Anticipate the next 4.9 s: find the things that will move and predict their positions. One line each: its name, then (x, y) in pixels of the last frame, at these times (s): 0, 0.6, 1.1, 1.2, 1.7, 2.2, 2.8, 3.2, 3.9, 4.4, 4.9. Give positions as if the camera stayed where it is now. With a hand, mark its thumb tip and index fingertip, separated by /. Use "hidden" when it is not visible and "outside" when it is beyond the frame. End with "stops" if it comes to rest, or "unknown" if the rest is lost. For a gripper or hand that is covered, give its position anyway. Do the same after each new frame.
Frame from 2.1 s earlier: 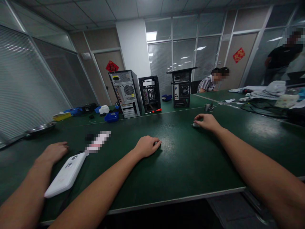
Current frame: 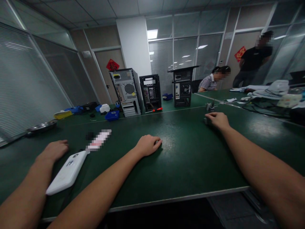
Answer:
small silver metal nut: (206, 121) (206, 121) (206, 122) (206, 122) (205, 122) (207, 123) hidden hidden (164, 140) stops
right hand: (206, 116)/(207, 116) (203, 116)/(206, 116) (203, 116)/(205, 117) (203, 116)/(205, 117) (203, 118)/(205, 118) (206, 118)/(207, 119) (203, 118)/(202, 119) (193, 121)/(190, 121) (161, 144)/(158, 137) (168, 131)/(164, 130) (162, 141)/(162, 139)

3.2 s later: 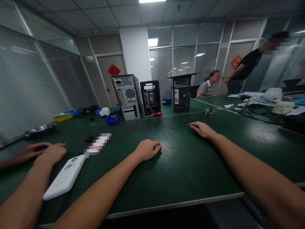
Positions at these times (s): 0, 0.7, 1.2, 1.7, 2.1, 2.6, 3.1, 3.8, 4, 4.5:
small silver metal nut: hidden (163, 144) (163, 144) (162, 144) (176, 138) (190, 131) (202, 126) stops
right hand: (191, 126)/(189, 126) (161, 149)/(158, 141) (167, 136)/(164, 134) (162, 146)/(161, 143) (180, 125)/(179, 126) (197, 121)/(196, 123) (204, 119)/(204, 117) (202, 124)/(202, 124) stops

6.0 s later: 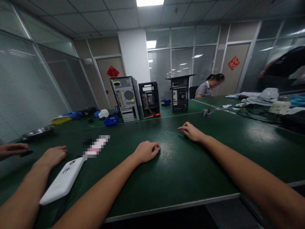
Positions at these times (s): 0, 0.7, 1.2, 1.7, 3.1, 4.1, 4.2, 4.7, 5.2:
small silver metal nut: hidden (161, 144) (161, 144) (162, 145) (207, 127) stops
right hand: (182, 130)/(178, 130) (160, 150)/(153, 141) (164, 139)/(157, 136) (160, 148)/(159, 145) (209, 115)/(207, 118) (208, 125)/(209, 124) (208, 125)/(209, 124) (205, 125)/(210, 126) (206, 125)/(206, 125)

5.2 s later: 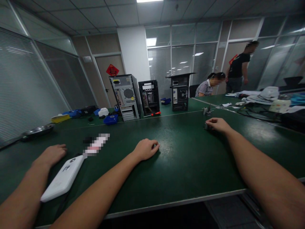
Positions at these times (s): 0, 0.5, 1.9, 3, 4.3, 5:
small silver metal nut: (207, 127) hidden (161, 141) (165, 137) (206, 125) (206, 124)
right hand: (206, 123)/(206, 123) (198, 127)/(197, 126) (161, 147)/(155, 139) (164, 140)/(162, 138) (208, 116)/(209, 116) (206, 121)/(205, 119)

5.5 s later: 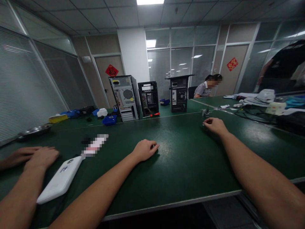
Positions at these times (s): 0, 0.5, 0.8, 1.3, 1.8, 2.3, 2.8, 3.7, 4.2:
small silver metal nut: (205, 127) (205, 125) (205, 125) (187, 132) (161, 143) (164, 136) hidden hidden hidden
right hand: (204, 124)/(205, 124) (204, 124)/(206, 124) (202, 128)/(203, 124) (181, 131)/(177, 126) (163, 147)/(159, 143) (165, 140)/(159, 133) (161, 146)/(157, 140) (189, 124)/(189, 124) (196, 119)/(195, 120)

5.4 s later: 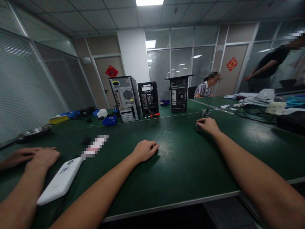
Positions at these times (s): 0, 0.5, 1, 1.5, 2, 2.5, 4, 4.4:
small silver metal nut: (198, 128) (199, 128) (193, 127) (187, 126) (161, 143) (161, 138) hidden hidden
left hand: (159, 146)/(157, 150) (160, 146)/(156, 150) (159, 146)/(156, 150) (159, 146)/(156, 150) (158, 144)/(156, 145) (157, 143)/(155, 144) (160, 145)/(158, 148) (160, 145)/(157, 150)
right hand: (197, 123)/(197, 123) (196, 125)/(200, 126) (194, 126)/(193, 125) (187, 130)/(185, 124) (161, 146)/(156, 141) (162, 141)/(156, 136) (191, 126)/(192, 127) (193, 124)/(193, 124)

